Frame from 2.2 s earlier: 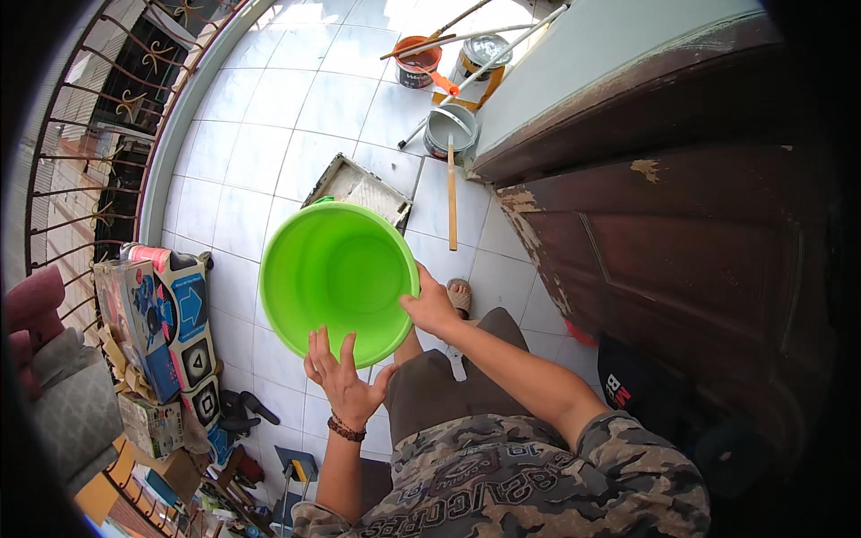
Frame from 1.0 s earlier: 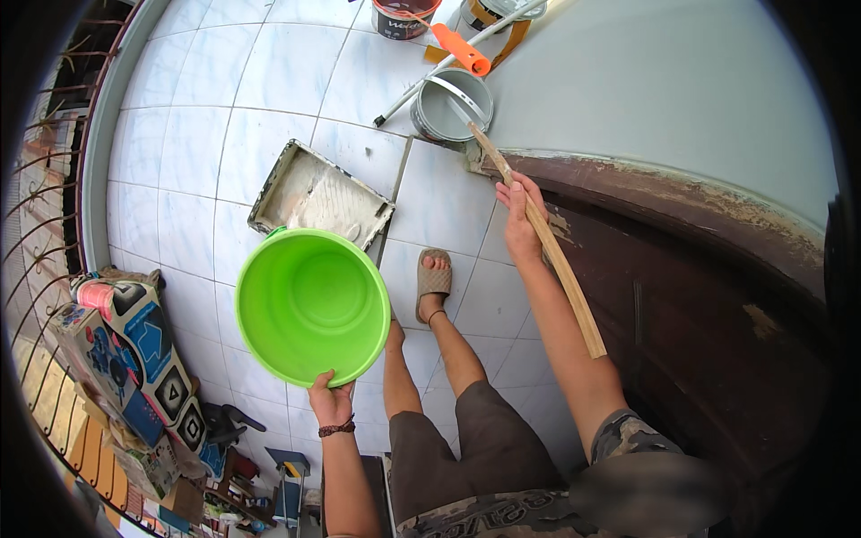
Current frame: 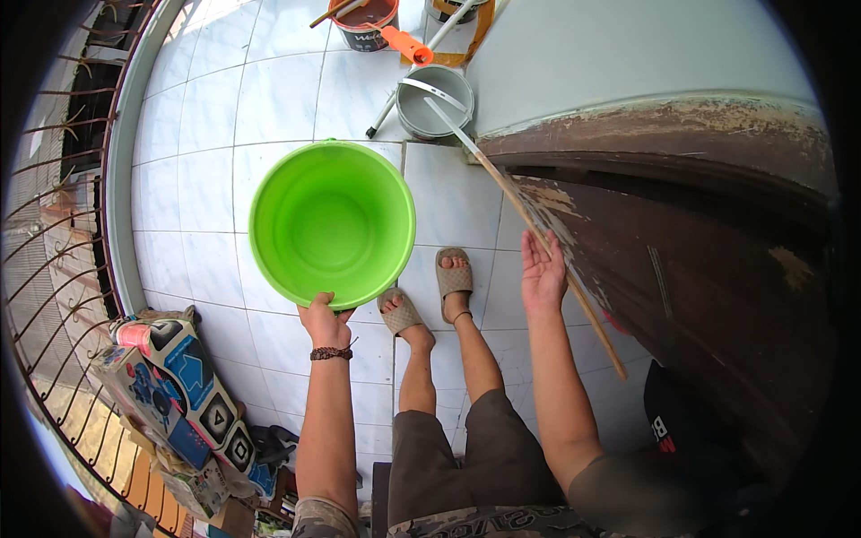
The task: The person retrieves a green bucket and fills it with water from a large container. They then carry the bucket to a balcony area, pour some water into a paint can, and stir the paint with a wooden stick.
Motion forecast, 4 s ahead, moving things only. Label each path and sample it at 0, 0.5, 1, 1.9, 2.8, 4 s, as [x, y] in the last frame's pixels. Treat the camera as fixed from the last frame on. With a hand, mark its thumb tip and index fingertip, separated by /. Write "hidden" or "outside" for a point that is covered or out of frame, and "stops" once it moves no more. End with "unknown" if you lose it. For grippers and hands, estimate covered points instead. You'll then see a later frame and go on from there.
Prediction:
light green plastic bucket: [332, 225] [328, 314] [335, 353] [344, 366] [349, 362] [347, 370]
long wooden stirring stick: [533, 226] [559, 243] [590, 252] [501, 286] [540, 283] [543, 277]
left hand: [329, 293]/[312, 279] [339, 374]/[320, 360] [346, 408]/[330, 396] [354, 421]/[338, 409] stops
right hand: [558, 238]/[545, 228] [554, 222]/[546, 213] [593, 239]/[584, 228] [499, 291]/[493, 277] [532, 265]/[527, 259] [521, 240]/[519, 229]

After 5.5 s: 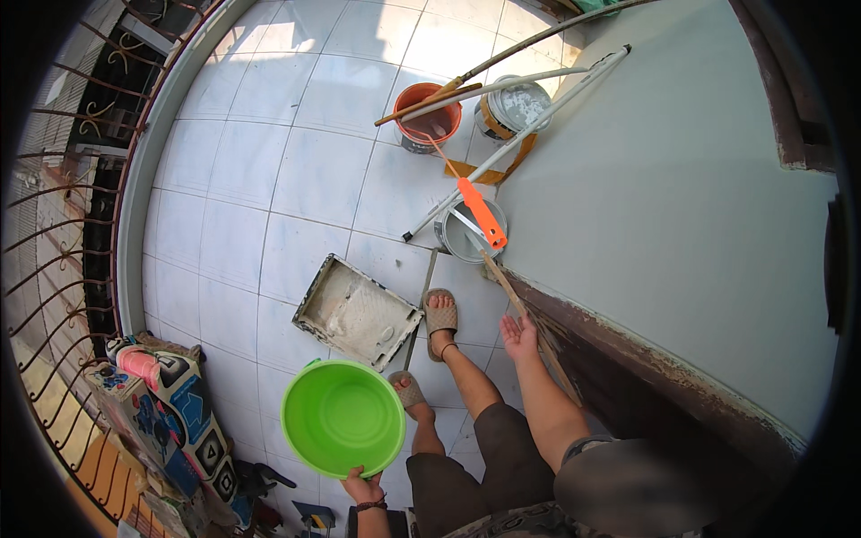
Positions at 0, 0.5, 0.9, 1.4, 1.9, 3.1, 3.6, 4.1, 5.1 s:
light green plastic bucket: [343, 418] [371, 369] [345, 363] [306, 379] [389, 436] outside outside outside outside
left hand: [362, 466]/[345, 455] [367, 431]/[348, 414] [335, 420]/[320, 400] [293, 429]/[283, 410] [340, 464]/[338, 443] outside/[583, 536] outside/[611, 532] outside/[626, 536] outside
right hand: [525, 310]/[515, 315] [487, 353]/[489, 349] [483, 368]/[487, 363] [373, 427]/[377, 417] [439, 465]/[444, 448] outside outside outside outside

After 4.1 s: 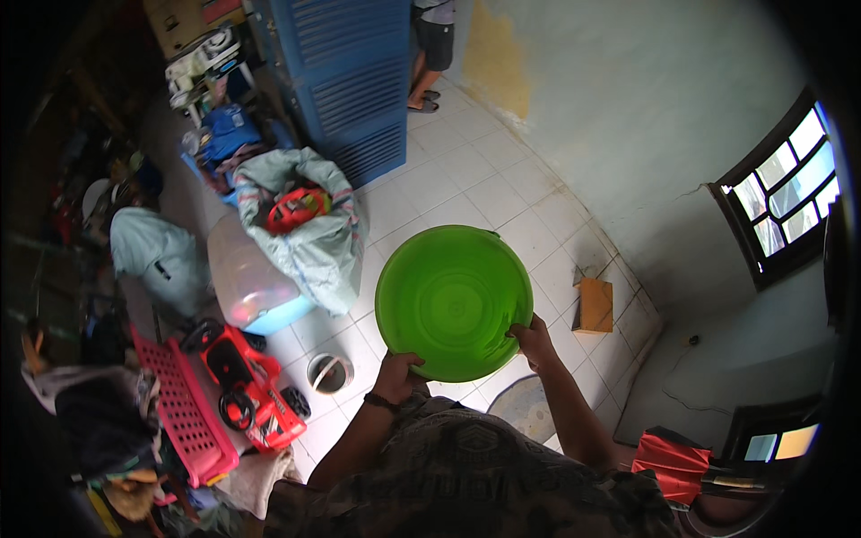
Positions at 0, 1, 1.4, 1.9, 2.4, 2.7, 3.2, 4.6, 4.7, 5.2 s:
light green plastic bucket: [453, 303] [453, 66] [432, 48] [405, 58] [389, 42] [384, 36] [326, 17] [151, 88] [147, 95] [133, 108]
left hand: [423, 356]/[419, 335] [449, 79]/[447, 79] [436, 56]/[435, 63] [420, 41]/[418, 54] [411, 47]/[411, 56] [391, 40]/[392, 48] [326, 14]/[325, 27] [159, 82]/[161, 86] [155, 91]/[156, 94] [135, 108]/[139, 108]
right hand: [513, 328]/[510, 311] [479, 57]/[482, 55] [452, 40]/[453, 36] [408, 37]/[409, 38] [407, 38]/[412, 37] [402, 31]/[405, 31] [343, 12]/[344, 11] [181, 70]/[183, 75] [169, 78]/[172, 84] [141, 97]/[145, 98]

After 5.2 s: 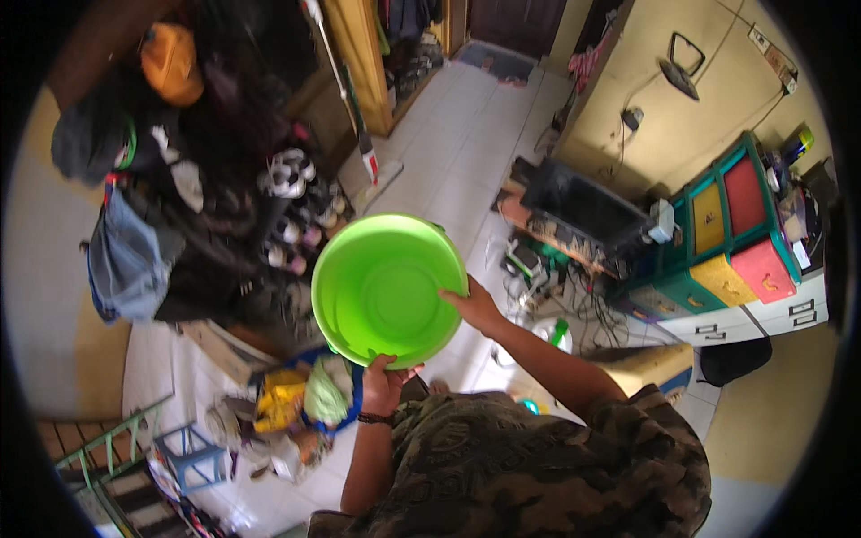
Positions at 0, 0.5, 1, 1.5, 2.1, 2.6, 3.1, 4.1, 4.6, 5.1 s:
light green plastic bucket: [389, 292] [429, 103] [472, 30] [556, 22] [622, 40] [663, 69] [677, 92] [664, 126] stops
green water dipper with handle: hidden hidden hidden hidden hidden [713, 117] [713, 117] [700, 184] [705, 177] [702, 175]
left hand: [391, 355]/[403, 343] [405, 123]/[414, 129] [456, 36]/[461, 43] [538, 15]/[541, 23] [607, 32]/[608, 38] [651, 57]/[651, 64] [667, 78]/[667, 85] [657, 105]/[656, 108] stops
right hand: [443, 293]/[452, 275] [450, 123]/[456, 126] [484, 41]/[491, 49] [555, 30]/[557, 37] [621, 42]/[620, 55] [649, 88]/[647, 91] [683, 123]/[682, 126] [693, 198]/[693, 204] [695, 188]/[695, 194] [689, 187]/[689, 192]

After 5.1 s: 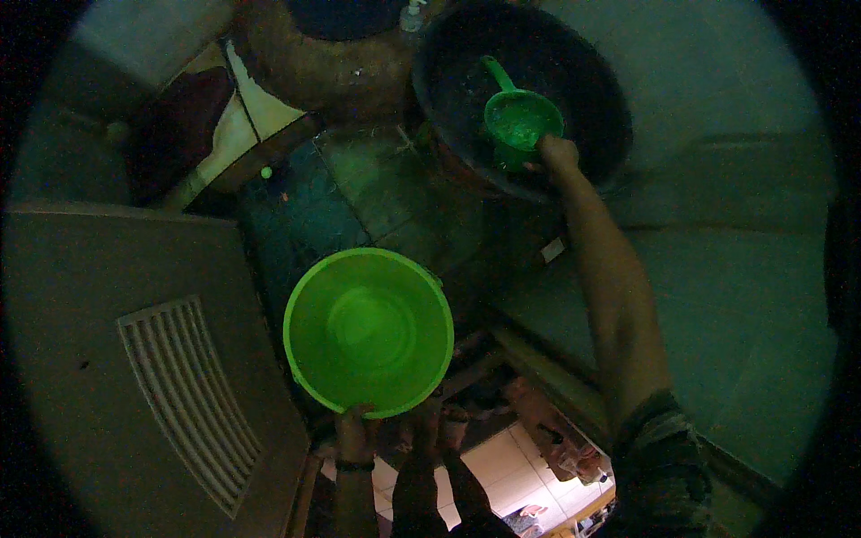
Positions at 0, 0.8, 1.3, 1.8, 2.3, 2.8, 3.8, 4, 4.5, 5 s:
light green plastic bucket: [369, 332] [400, 228] [400, 226] [394, 237] [388, 223] [372, 257] [410, 199] [395, 201] [386, 206] [392, 207]
green water dipper with handle: [522, 125] [513, 114] [498, 137] [497, 149] [560, 97] [548, 114] [534, 83] [532, 81] [481, 90] [574, 92]
left hand: [366, 409]/[361, 396] [397, 305]/[396, 290] [394, 306]/[388, 284] [384, 314]/[381, 292] [377, 306]/[372, 285] [362, 334]/[358, 316] [393, 275]/[390, 253] [384, 276]/[382, 256] [373, 281]/[368, 254] [372, 290]/[367, 271]
right hand: [534, 150]/[541, 145] [532, 158]/[529, 152] [533, 182]/[533, 174] [516, 200]/[530, 188] [565, 128]/[598, 120] [542, 135]/[562, 120] [543, 137]/[590, 99] [544, 144]/[589, 103] [510, 166]/[550, 127] [577, 113]/[600, 85]

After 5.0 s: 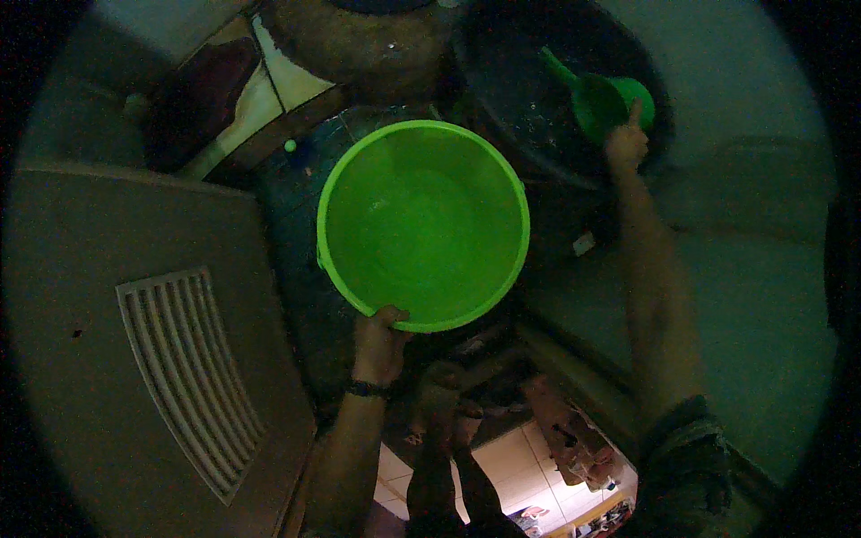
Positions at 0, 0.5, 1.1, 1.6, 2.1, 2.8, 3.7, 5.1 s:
light green plastic bucket: [422, 226] [398, 239] [426, 186] [422, 182] [429, 208] [351, 375] [476, 432] [693, 494]
green water dipper with handle: [609, 106] [538, 91] [553, 71] [523, 64] [567, 95] [602, 92] hidden hidden
left hand: [402, 312]/[396, 290] [394, 317]/[386, 293] [411, 262]/[408, 242] [411, 253]/[406, 233] [405, 283]/[400, 265] [339, 459]/[341, 434] [390, 476]/[406, 447] [688, 502]/[690, 488]
right hand: [611, 127]/[635, 99] [557, 103]/[566, 96] [573, 118]/[608, 86] [550, 124]/[584, 89] [577, 104]/[587, 94] [493, 209]/[522, 152] outside outside

